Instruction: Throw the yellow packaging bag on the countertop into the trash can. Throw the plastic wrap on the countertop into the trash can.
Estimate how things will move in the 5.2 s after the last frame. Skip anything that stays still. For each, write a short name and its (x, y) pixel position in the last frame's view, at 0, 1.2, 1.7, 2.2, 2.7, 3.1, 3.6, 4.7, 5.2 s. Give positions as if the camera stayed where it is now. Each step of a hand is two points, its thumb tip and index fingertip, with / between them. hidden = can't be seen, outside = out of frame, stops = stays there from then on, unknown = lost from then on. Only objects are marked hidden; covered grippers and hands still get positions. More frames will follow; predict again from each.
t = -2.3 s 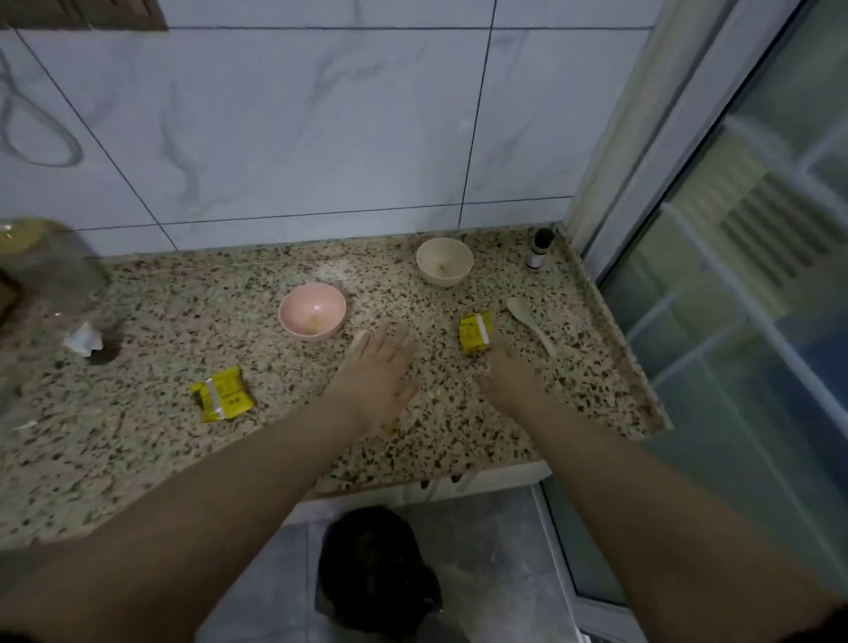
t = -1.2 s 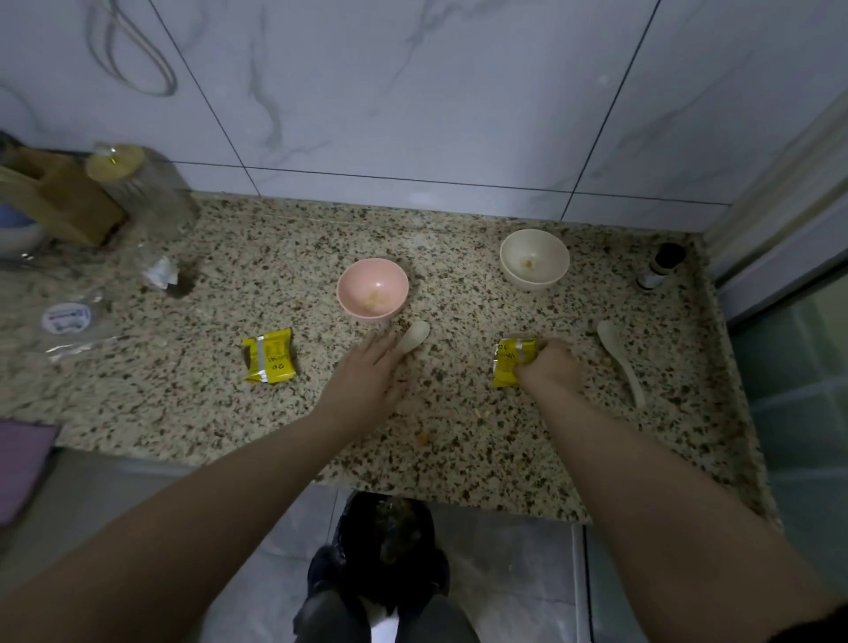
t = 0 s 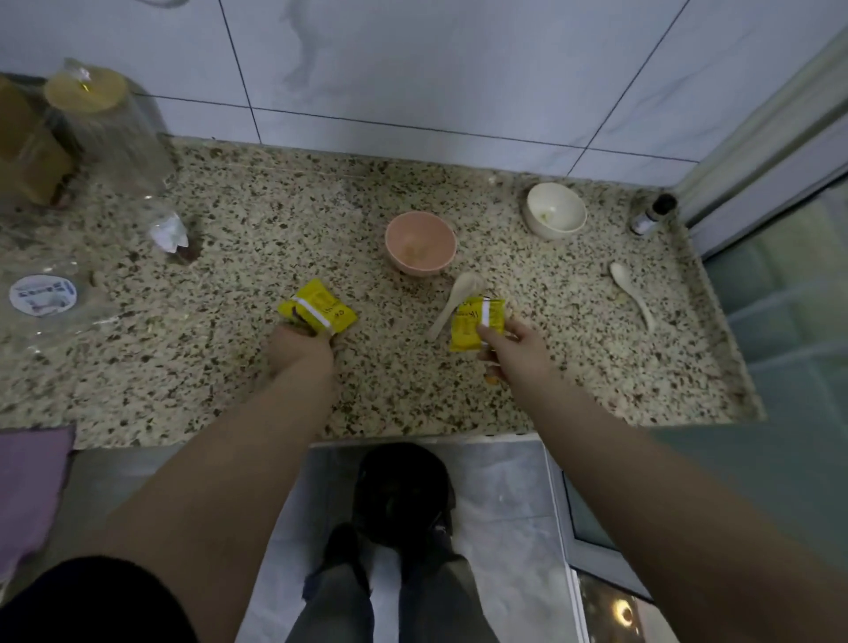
yellow packaging bag: (477, 322) (463, 497) (435, 496) (404, 491) hidden hidden hidden hidden hidden
yellow packaging bag: (317, 310) (410, 506) (400, 496) (386, 492) hidden hidden hidden hidden hidden
clear plastic wrap with round label: (45, 298) (45, 298) (45, 298) (45, 298) (45, 298) (45, 298) (45, 298) (59, 301) (172, 316)
left hand: (329, 329)/(308, 336) (385, 536)/(379, 535) (394, 510)/(388, 509) (386, 500)/(380, 502) (364, 503)/(364, 529) (290, 487)/(300, 494) (93, 391)/(92, 411) (39, 301)/(41, 306) (135, 318)/(133, 311)
right hand: (480, 326)/(489, 322) (473, 513)/(477, 497) (439, 504)/(443, 498) (420, 504)/(431, 495) (404, 509)/(407, 506) (346, 462)/(348, 455) (186, 402)/(184, 389) (69, 309)/(108, 303) (156, 322)/(214, 301)

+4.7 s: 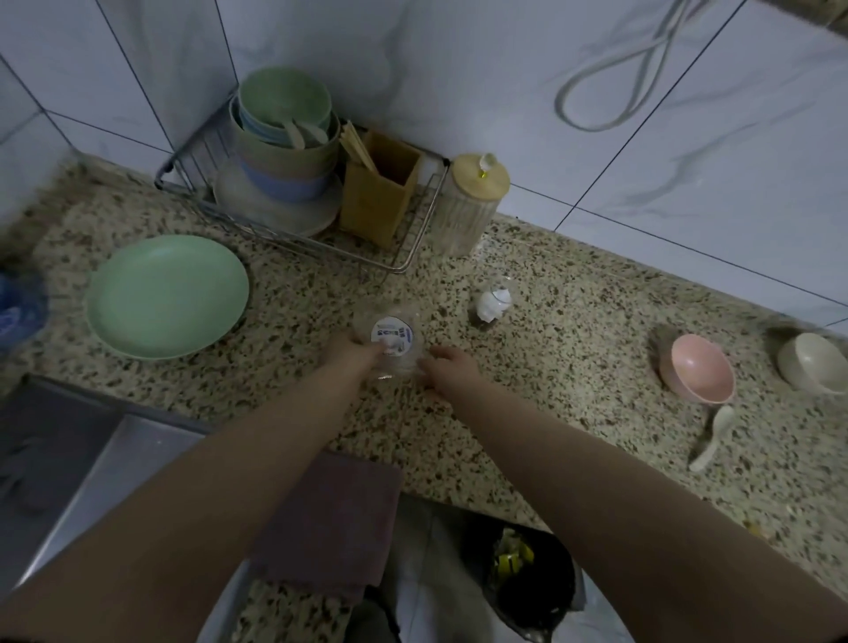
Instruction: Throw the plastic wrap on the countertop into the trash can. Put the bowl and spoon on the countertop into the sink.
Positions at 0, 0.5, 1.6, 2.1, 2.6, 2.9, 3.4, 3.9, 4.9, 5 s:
clear plastic wrap with round label: (391, 341) (511, 395) (650, 629) (582, 599) (537, 572) (537, 572) (537, 572) hidden hidden hidden
left hand: (396, 345)/(379, 342) (514, 402)/(504, 391) outside/(679, 627) (586, 608)/(591, 590) (534, 594)/(539, 557) (550, 606)/(553, 589) (717, 636)/outside outside (831, 457)/(842, 476) (808, 443)/(816, 459)
right hand: (420, 360)/(429, 355) (533, 412)/(556, 394) outside (633, 637)/(630, 626) (591, 616)/(594, 596) (609, 622)/(611, 605) outside outside outside outside

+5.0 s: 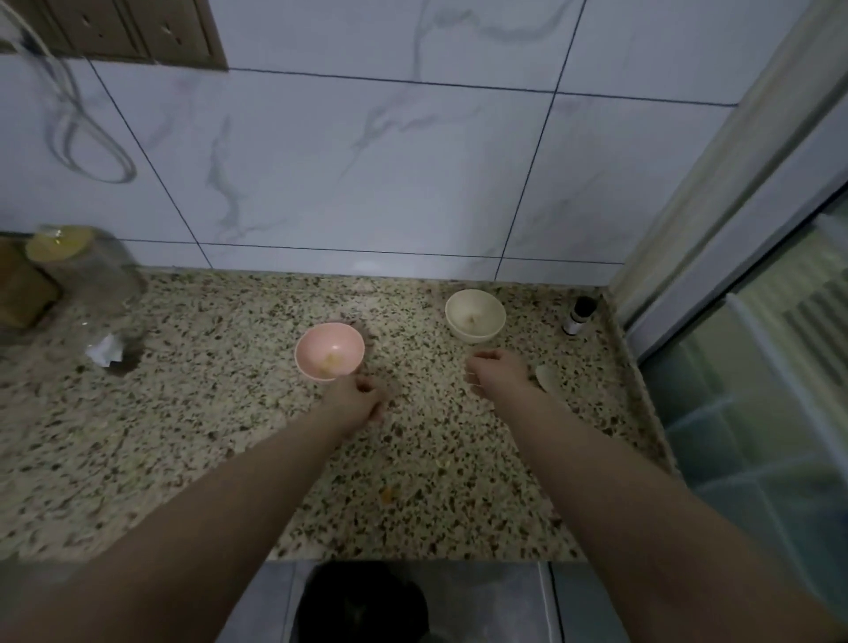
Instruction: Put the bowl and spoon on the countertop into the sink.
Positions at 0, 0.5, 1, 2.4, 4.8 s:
pink bowl: (330, 351) (329, 351) (321, 356) outside outside
cream bowl: (474, 316) (476, 314) (470, 317) outside outside
left hand: (382, 393)/(382, 406) (336, 369)/(352, 387) (319, 383)/(336, 387) outside outside
right hand: (467, 364)/(470, 360) (471, 340)/(465, 346) (471, 338)/(473, 339) outside outside

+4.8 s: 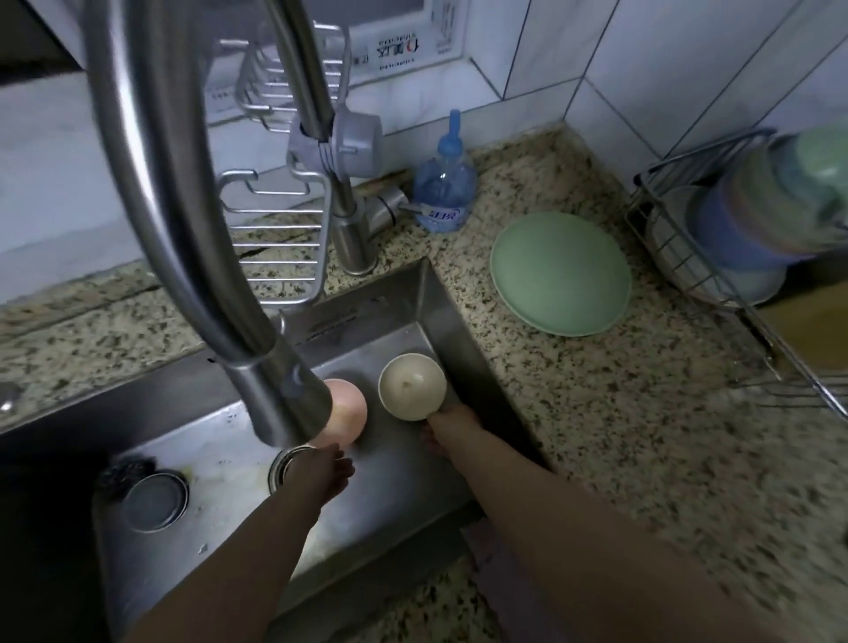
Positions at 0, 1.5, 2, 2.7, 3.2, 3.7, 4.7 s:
left hand: (338, 450)/(343, 459) outside outside outside outside outside outside
right hand: (422, 416)/(424, 419) outside unknown

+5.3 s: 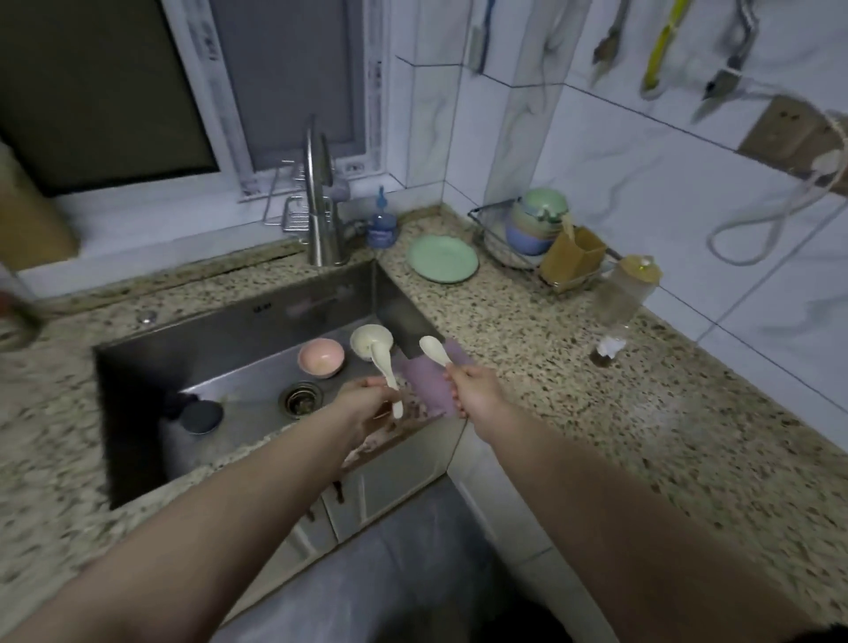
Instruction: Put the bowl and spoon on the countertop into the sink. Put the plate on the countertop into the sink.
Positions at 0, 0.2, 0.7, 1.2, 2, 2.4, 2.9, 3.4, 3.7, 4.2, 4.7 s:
cream spoon: (388, 375) (343, 374) (322, 334) (320, 340) (327, 365) (328, 374) (328, 367) stops
cream spoon: (441, 359) (411, 354) (400, 314) (386, 327) (378, 340) (379, 347) stops
left hand: (402, 402)/(401, 389) (356, 384)/(355, 383) (334, 345)/(332, 342) (329, 343)/(327, 344) (328, 365)/(328, 367) (332, 380)/(329, 385) (322, 358)/(327, 356) (352, 297)/(352, 298) (375, 281)/(377, 279) (411, 273)/(413, 275) (426, 272)/(423, 275)
right hand: (451, 369)/(443, 382) (418, 375)/(409, 381) (394, 319)/(388, 324) (391, 339)/(387, 336) (383, 346)/(382, 348) (385, 359)/(382, 365) (387, 348)/(383, 348) (395, 293)/(397, 287) (426, 268)/(431, 264) (471, 264)/(469, 263) (476, 268)/(481, 276)

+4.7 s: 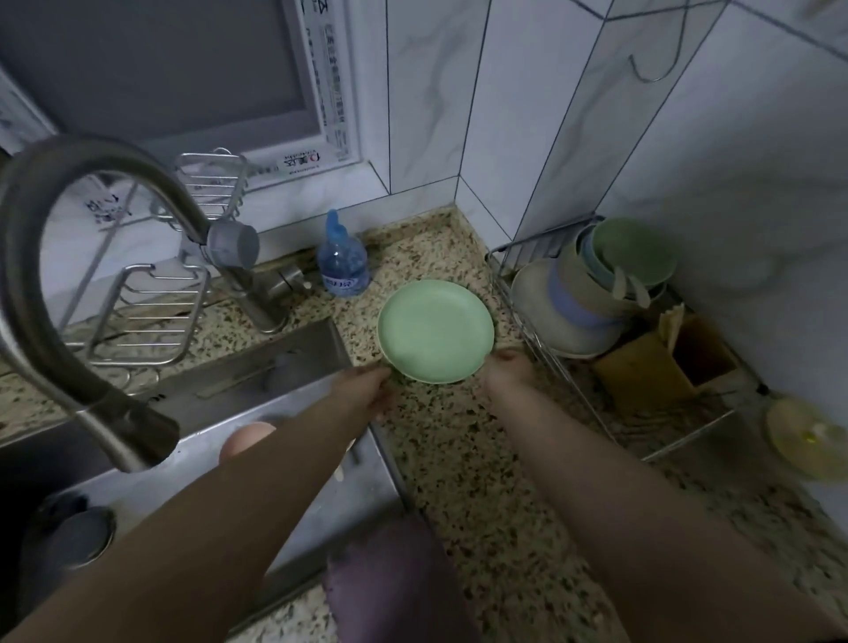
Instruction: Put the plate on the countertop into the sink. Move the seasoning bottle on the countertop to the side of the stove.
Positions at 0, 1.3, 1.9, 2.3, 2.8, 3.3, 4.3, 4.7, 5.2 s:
green plate: (436, 331) (370, 352) (257, 445) (163, 520) (190, 562) (213, 565) (236, 552) (236, 552) hidden
left hand: (390, 374)/(388, 370) (325, 381)/(320, 390) (167, 498)/(160, 505) (33, 597)/(35, 593) (61, 616)/(71, 601) (64, 605)/(98, 583) (114, 545)/(93, 554) (271, 524)/(253, 561) outside
right hand: (482, 354)/(491, 358) (428, 365)/(427, 346) (286, 433)/(278, 395) (158, 518)/(158, 493) (166, 571)/(180, 563) (188, 570)/(208, 561) (140, 567)/(142, 551) (327, 573)/(325, 574) outside

